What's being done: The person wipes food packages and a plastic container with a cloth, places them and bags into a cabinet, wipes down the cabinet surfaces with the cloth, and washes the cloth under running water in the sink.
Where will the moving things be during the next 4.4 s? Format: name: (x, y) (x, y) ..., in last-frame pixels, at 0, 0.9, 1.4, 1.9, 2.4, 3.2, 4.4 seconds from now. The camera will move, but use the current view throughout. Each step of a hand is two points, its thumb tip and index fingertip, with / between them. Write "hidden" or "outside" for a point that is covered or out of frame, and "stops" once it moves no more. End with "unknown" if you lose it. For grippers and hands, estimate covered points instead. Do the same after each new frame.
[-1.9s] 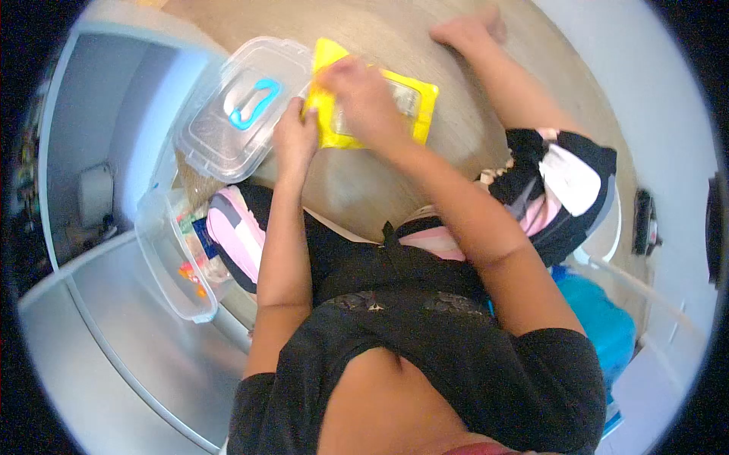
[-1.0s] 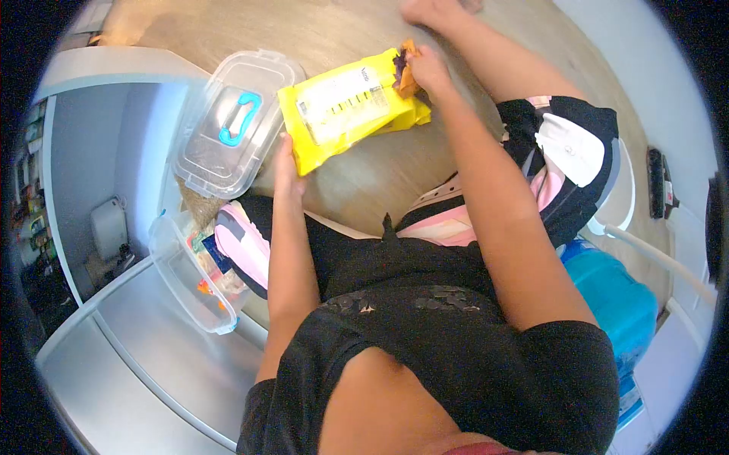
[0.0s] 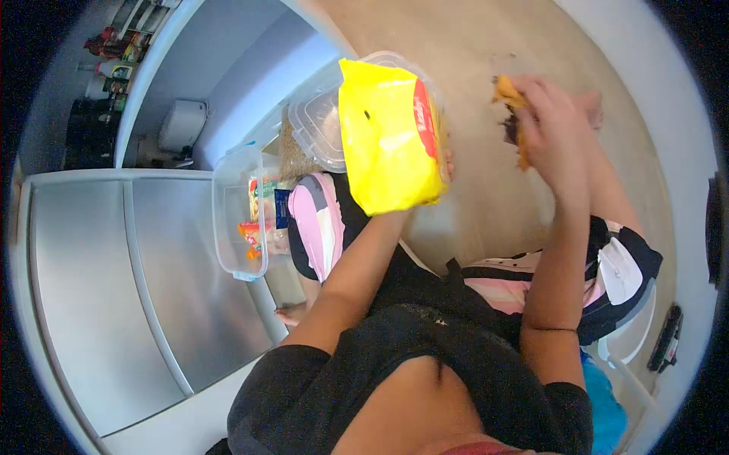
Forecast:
yellow noodle package: (391, 136) (389, 126) (351, 131) (366, 119) (330, 157) (305, 165) (221, 210)
orange patterned cloth: (513, 116) (435, 91) (469, 123) (343, 159) (474, 157) (405, 49) (405, 187)
left hand: (389, 139)/(424, 124) (425, 146)/(467, 150) (388, 132)/(443, 139) (361, 136)/(410, 129) (344, 146)/(387, 133) (316, 161)/(350, 144) (211, 217)/(217, 209)
right hand: (522, 109)/(512, 88) (454, 105)/(442, 77) (473, 112)/(464, 96) (351, 221)/(342, 211) (448, 139)/(434, 133) (379, 64)/(355, 62) (184, 170)/(194, 151)

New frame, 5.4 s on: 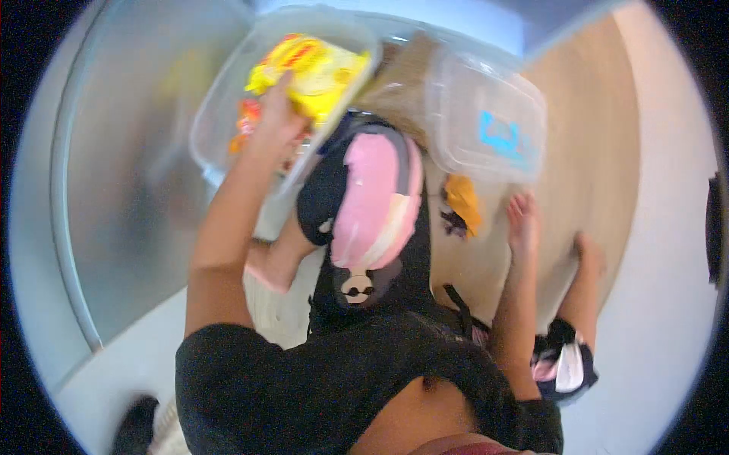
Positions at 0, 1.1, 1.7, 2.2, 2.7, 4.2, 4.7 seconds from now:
yellow noodle package: (308, 75) (420, 131) stops
orange patterned cloth: (460, 206) (464, 204) (501, 204) (562, 224) (585, 210) (595, 200) (645, 239)
clear plastic lid with blue handle: (487, 118) (549, 87) (484, 43) (499, 52) (527, 90) (550, 131) (515, 151)
left hand: (293, 69)/(309, 67) (629, 199)/(633, 184) (568, 73)/(555, 49) (573, 48)/(552, 45) (624, 142)/(599, 149) (607, 154)/(595, 147) (603, 213)/(579, 204)
right hand: (531, 195)/(523, 193) (484, 205)/(489, 190) (531, 209)/(525, 205) (594, 231)/(586, 222) (590, 220)/(601, 217) (596, 216)/(626, 204) (647, 241)/(665, 235)

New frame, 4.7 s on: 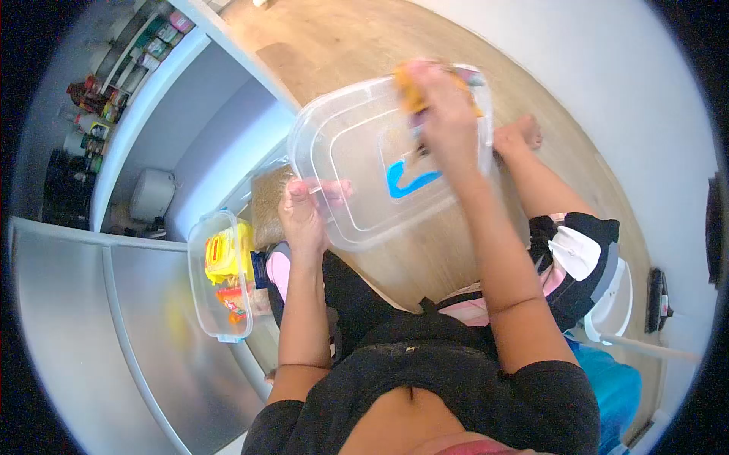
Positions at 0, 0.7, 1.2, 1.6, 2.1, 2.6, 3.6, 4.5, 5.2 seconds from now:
orange patterned cloth: (433, 93) (344, 142) (454, 117) (454, 120) (317, 124) (348, 191) (398, 136) (404, 149) (350, 218)
clear plastic lid with blue handle: (390, 157) (401, 163) (364, 167) (340, 138) (356, 143) (313, 139) (294, 146) (356, 134) (321, 135)
left hand: (294, 186)/(323, 183) (285, 189)/(296, 177) (259, 225)/(287, 217) (236, 203)/(269, 192) (265, 183)/(290, 170) (207, 209)/(240, 193) (193, 222)/(223, 206) (250, 179)/(284, 169) (229, 186)/(256, 171)
right hand: (421, 97)/(416, 69) (309, 184)/(288, 160) (456, 116)/(453, 89) (455, 132)/(462, 109) (313, 139)/(309, 119) (356, 212)/(340, 206) (412, 144)/(390, 126) (377, 169)/(367, 163) (364, 204)/(347, 190)

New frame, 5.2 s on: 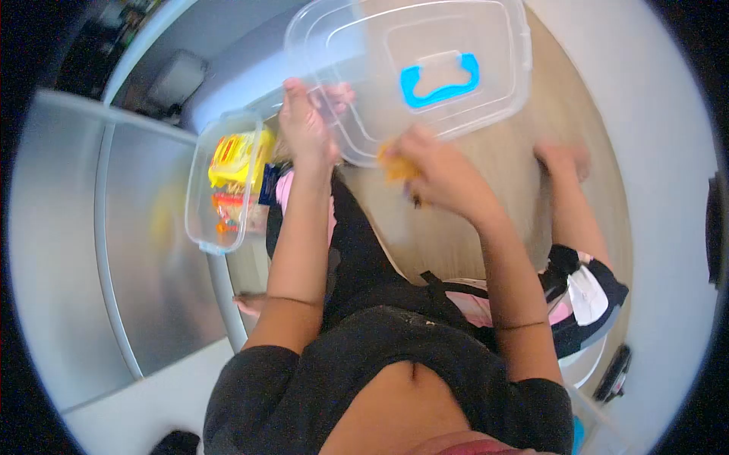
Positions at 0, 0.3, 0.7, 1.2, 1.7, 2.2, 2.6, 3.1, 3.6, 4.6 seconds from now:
orange patterned cloth: (400, 168) (408, 193) (396, 202) (396, 202) (396, 202) (396, 202) (396, 202) (396, 202) (396, 202) (495, 109)
clear plastic lid with blue handle: (412, 71) (267, 107) (223, 169) (249, 157) (259, 154) (259, 160) (264, 162) (258, 162) (250, 152) (275, 120)
left hand: (285, 82)/(320, 79) (166, 185)/(188, 161) (167, 242)/(178, 222) (175, 215)/(190, 208) (196, 215)/(204, 225) (190, 207)/(178, 196) (193, 222)/(213, 211) (200, 220)/(201, 219) (197, 203)/(190, 204) (214, 188)/(209, 185)
right hand: (427, 161)/(416, 139) (408, 191)/(395, 178) (337, 147)/(339, 132) (258, 108)/(280, 86) (260, 93)/(273, 78) (233, 92)/(236, 80) (236, 92)/(260, 95) (237, 95)/(256, 73) (261, 80)/(268, 73) (540, 103)/(559, 104)

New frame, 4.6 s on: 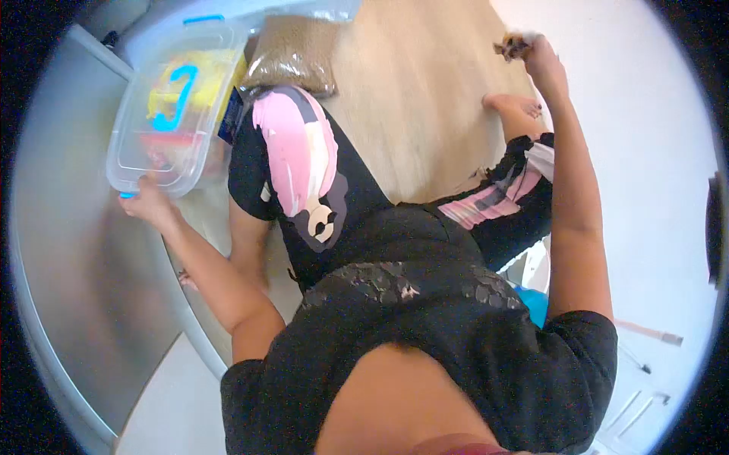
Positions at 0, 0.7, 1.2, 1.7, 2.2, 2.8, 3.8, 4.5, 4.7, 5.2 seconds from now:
orange patterned cloth: (514, 47) outside outside outside outside outside hidden outside hidden hidden
left hand: (143, 176)/(132, 178) (193, 50)/(173, 33) (207, 44)/(185, 20) (207, 36)/(194, 21) (201, 49)/(186, 29) (204, 48)/(191, 23) (204, 34)/(188, 16) (206, 33)/(187, 16) (206, 26)/(186, 12) (209, 33)/(186, 17)
right hand: (529, 46)/(538, 48) outside outside outside outside outside unknown

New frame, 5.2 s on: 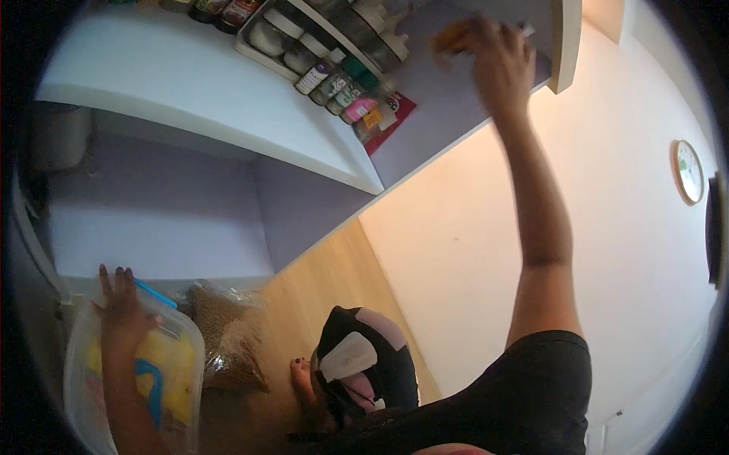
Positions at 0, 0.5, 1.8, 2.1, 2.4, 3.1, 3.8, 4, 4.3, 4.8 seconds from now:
orange patterned cloth: (461, 40) (546, 61) (275, 283) (223, 212) (277, 124) (279, 120) (295, 90) (275, 117) (256, 143) (246, 159)
left hand: (156, 328)/(123, 273) (153, 326)/(124, 273) (152, 321)/(126, 275) (148, 323)/(122, 276) (148, 322)/(123, 275) (141, 311)/(119, 267) (147, 312)/(121, 270) stops
right hand: (486, 50)/(473, 28) (532, 62)/(532, 59) (284, 269)/(273, 264) (231, 214)/(219, 211) (274, 135)/(273, 123) (269, 140)/(267, 127) (295, 101)/(296, 94) (273, 126)/(276, 117) (251, 155)/(254, 144) (241, 165)/(244, 159)

